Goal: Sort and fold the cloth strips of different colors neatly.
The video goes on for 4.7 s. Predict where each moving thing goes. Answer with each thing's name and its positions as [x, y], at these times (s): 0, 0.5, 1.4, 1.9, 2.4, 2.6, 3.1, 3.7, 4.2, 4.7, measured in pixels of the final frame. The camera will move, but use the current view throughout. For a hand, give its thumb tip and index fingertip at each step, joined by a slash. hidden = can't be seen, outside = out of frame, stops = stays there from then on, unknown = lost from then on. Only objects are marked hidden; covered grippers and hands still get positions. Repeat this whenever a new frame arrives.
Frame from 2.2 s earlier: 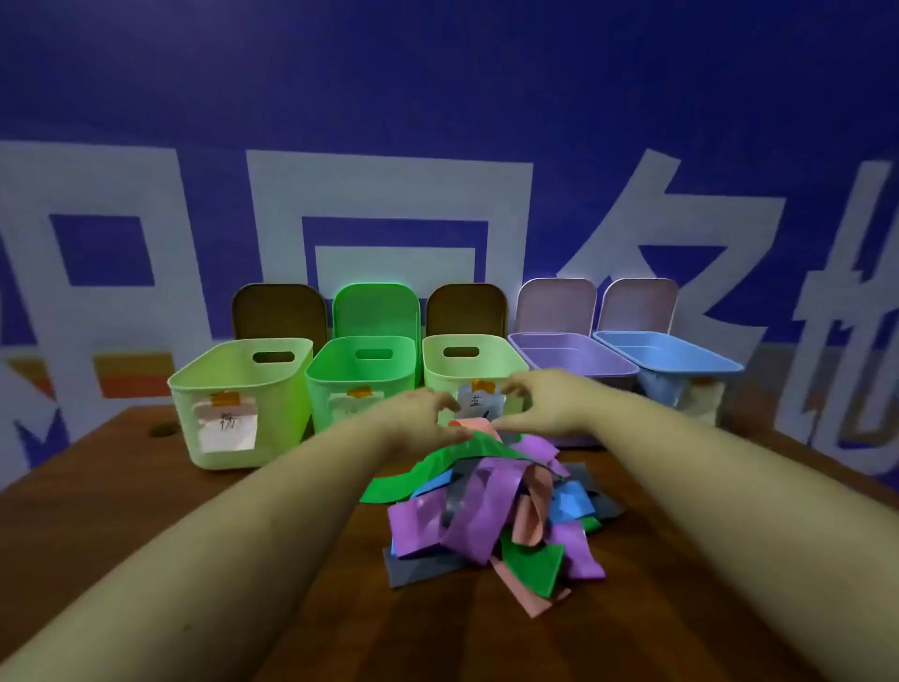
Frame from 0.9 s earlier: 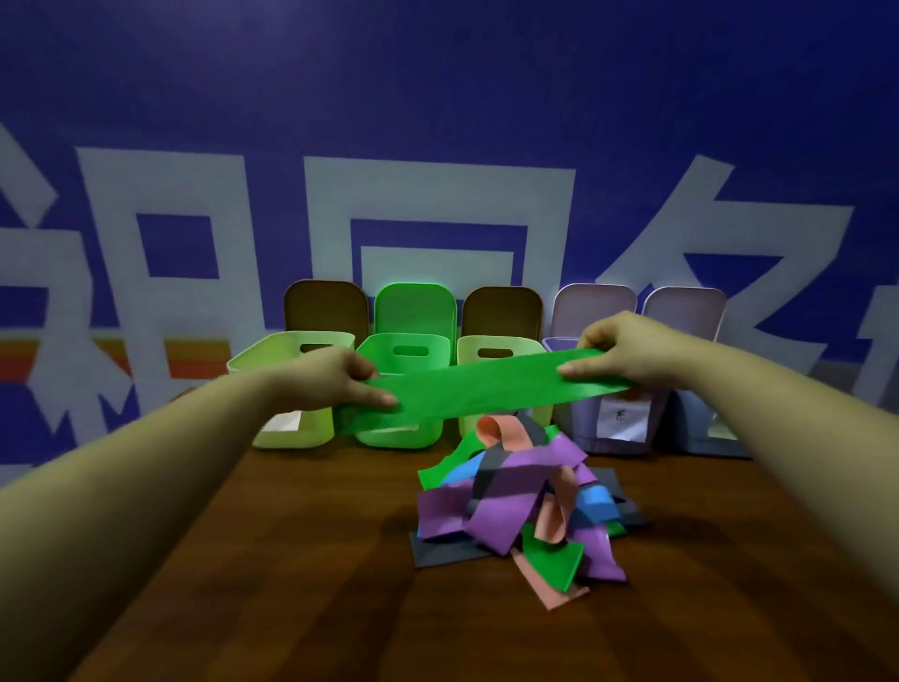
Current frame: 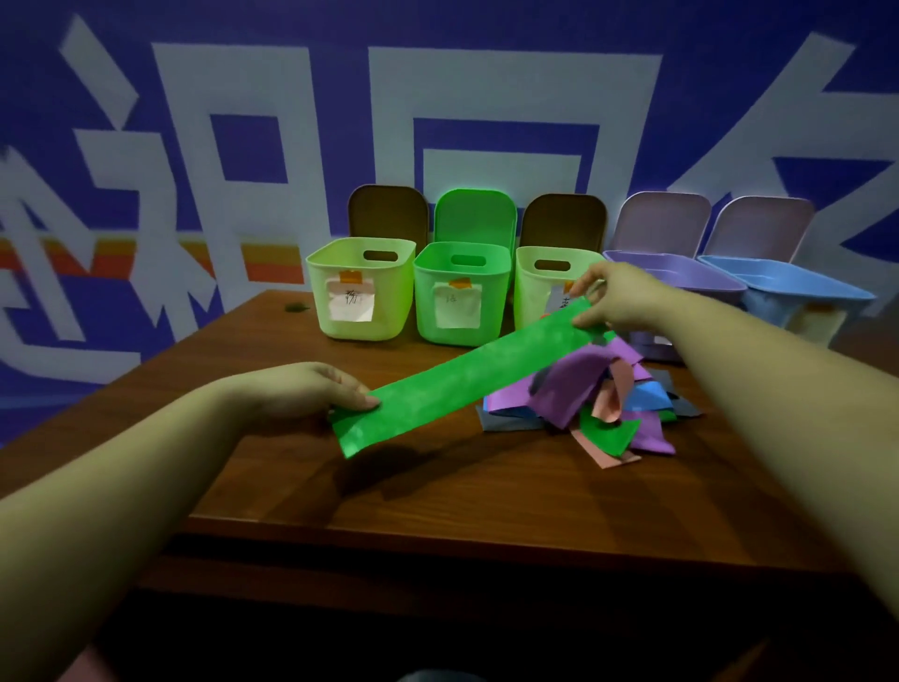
green cloth strip: [471, 377] [418, 399] [439, 390] stops
purple cloth strip: [569, 382] [569, 382] [569, 382] [569, 382] [572, 390] [574, 372] [566, 353] [560, 357] [563, 353] [556, 323]
left hand: [383, 416]/[378, 425] [392, 474]/[389, 440] [394, 434]/[399, 401] [543, 373]/[533, 362] [562, 390]/[546, 377] [563, 368]/[557, 355] [542, 340]/[540, 336] [516, 331]/[509, 332] [525, 330]/[524, 329] [503, 320]/[498, 329]
right hand: [575, 326]/[572, 301] [469, 321]/[454, 322] [437, 341]/[436, 330] [561, 351]/[553, 343] [576, 347]/[581, 343] [599, 326]/[601, 330] [598, 325]/[596, 324] [596, 343]/[615, 349] [597, 336]/[616, 343] [575, 304]/[602, 309]

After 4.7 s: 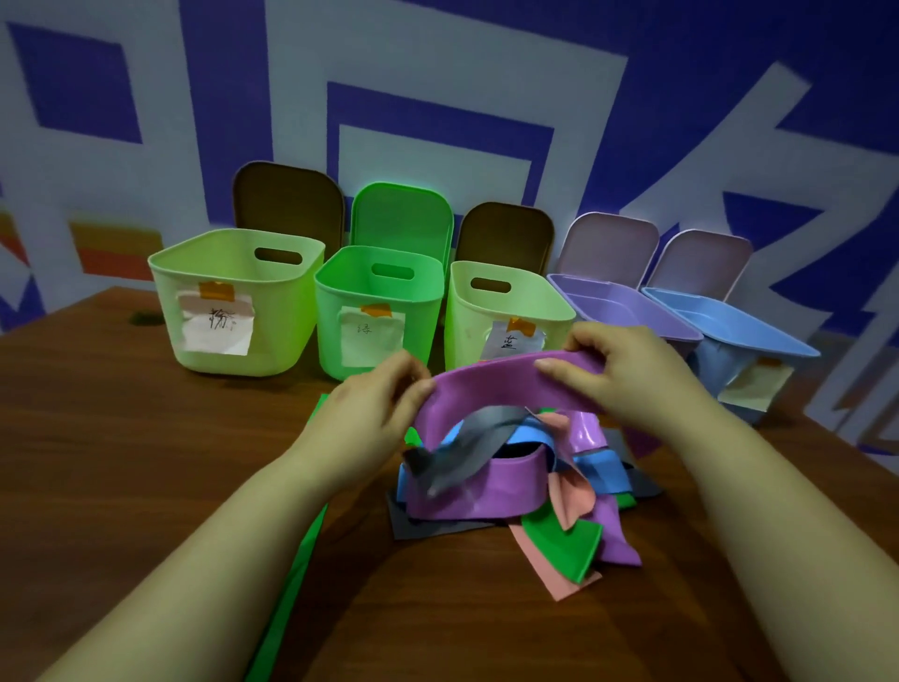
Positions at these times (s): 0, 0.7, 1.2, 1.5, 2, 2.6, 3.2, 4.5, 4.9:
purple cloth strip: [506, 381] [492, 394] [540, 426] [591, 442] [721, 504] [756, 546] [743, 503] stops
pink cloth strip: [567, 485] [567, 485] [567, 485] [567, 485] [567, 485] [567, 485] [567, 485] [512, 395] [522, 409]
left hand: [434, 379]/[427, 391] [359, 332]/[369, 334] [415, 400]/[412, 367] [434, 365]/[444, 333] [601, 370]/[624, 372] [646, 415]/[665, 422] [596, 421]/[605, 409] [507, 382]/[523, 352] [501, 384]/[525, 370]
right hand: [535, 362]/[570, 371] [580, 436]/[585, 429] [678, 467]/[665, 445] [726, 512]/[720, 504] [838, 621]/[808, 583] [834, 643]/[815, 607] [679, 513]/[673, 479] [529, 407]/[525, 400] [526, 408]/[546, 405]

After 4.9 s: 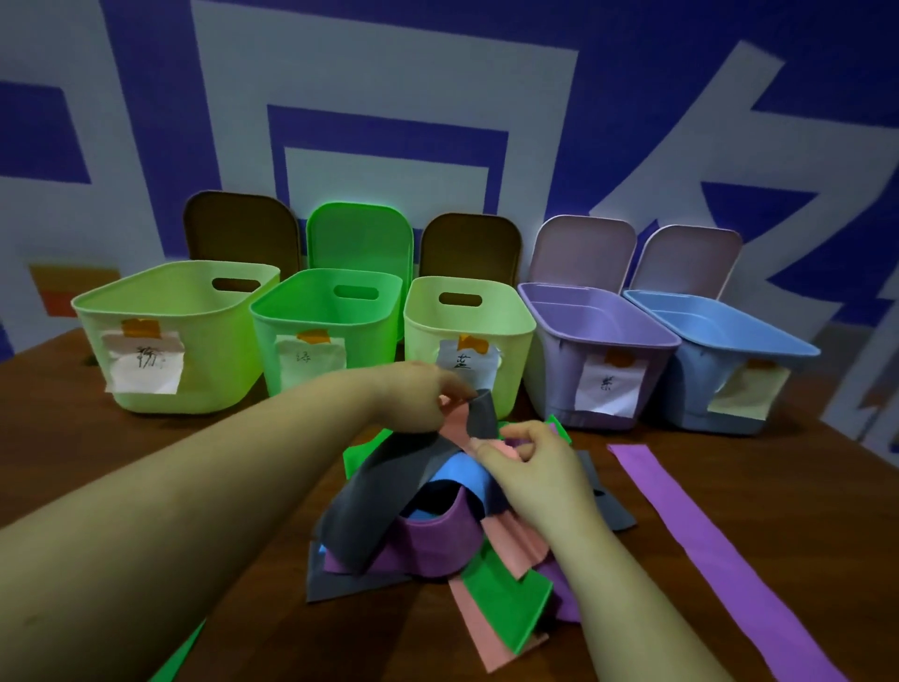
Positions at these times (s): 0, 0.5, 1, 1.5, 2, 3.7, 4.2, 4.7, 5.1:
pink cloth strip: [473, 436] [496, 397] [432, 381] outside outside [639, 588] [444, 524] [18, 612] outside
left hand: [447, 410]/[479, 392] [445, 357]/[443, 344] [374, 359]/[324, 334] outside/[234, 652] outside/[225, 670] [425, 456]/[448, 463] unknown
right hand: [471, 437]/[497, 431] [504, 407]/[515, 382] [504, 385]/[546, 409] outside outside outside [660, 548]/[648, 543] [304, 447]/[293, 443] [196, 429]/[180, 428]

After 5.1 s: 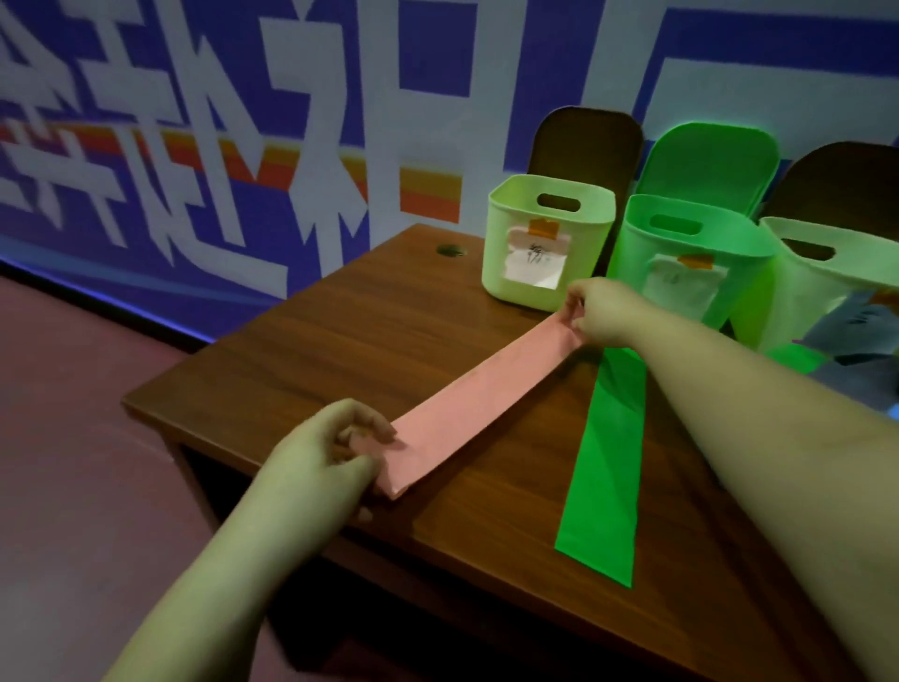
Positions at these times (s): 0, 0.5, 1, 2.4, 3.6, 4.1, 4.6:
pink cloth strip: [478, 398] [451, 400] [455, 386] [509, 370] stops
gray cloth strip: [860, 382] [860, 382] [860, 382] outside outside outside outside
left hand: [365, 460]/[396, 442] [372, 451]/[385, 438] [409, 424]/[401, 401] [800, 360]/[803, 343] unknown
right hand: [574, 323]/[561, 319] [525, 318]/[505, 324] [543, 337]/[533, 307] [887, 398]/outside outside outside outside

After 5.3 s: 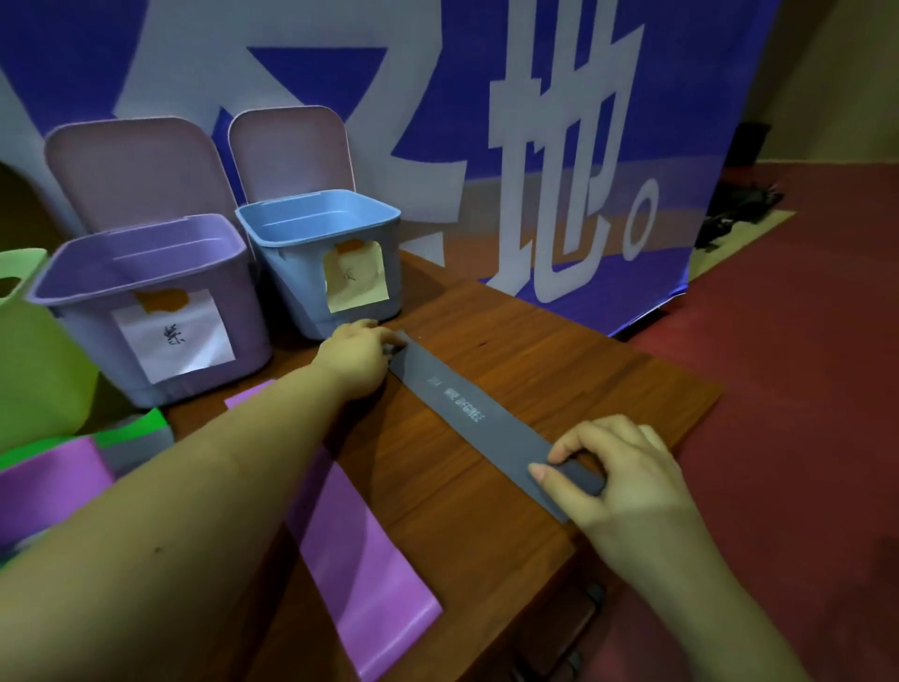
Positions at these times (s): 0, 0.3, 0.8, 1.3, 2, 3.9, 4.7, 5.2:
gray cloth strip: [475, 415] [479, 408] [476, 359] stops
left hand: [386, 346]/[402, 337] [400, 387]/[404, 374] outside outside outside unknown
right hand: [529, 471]/[553, 475] [529, 463]/[549, 453] [14, 570]/[42, 470] outside outside outside outside outside

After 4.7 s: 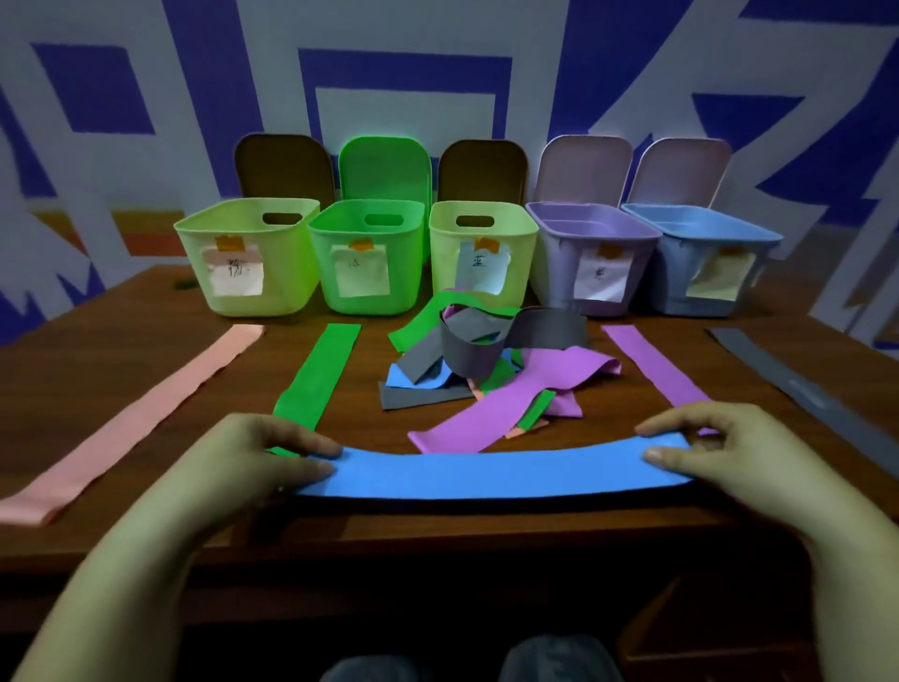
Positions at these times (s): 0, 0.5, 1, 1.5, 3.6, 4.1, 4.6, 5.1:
blue cloth strip: [492, 475] [494, 494] [501, 524] stops
purple cloth strip: [513, 398] [513, 398] [534, 382] [476, 373] [510, 318] [633, 343] [685, 388] [681, 413]
left hand: [334, 469]/[344, 456] [341, 493]/[351, 475] [416, 455]/[430, 433] [441, 360]/[437, 364] [376, 269]/[379, 280] [532, 263]/[513, 244] [630, 294]/[628, 287] [627, 325]/[623, 323]
right hand: [636, 460]/[636, 442] [633, 491]/[631, 468] [432, 444]/[443, 445] [445, 390]/[459, 385] [608, 335]/[595, 319] [737, 419]/[738, 401] [753, 447]/[761, 424] [746, 461]/[747, 440]

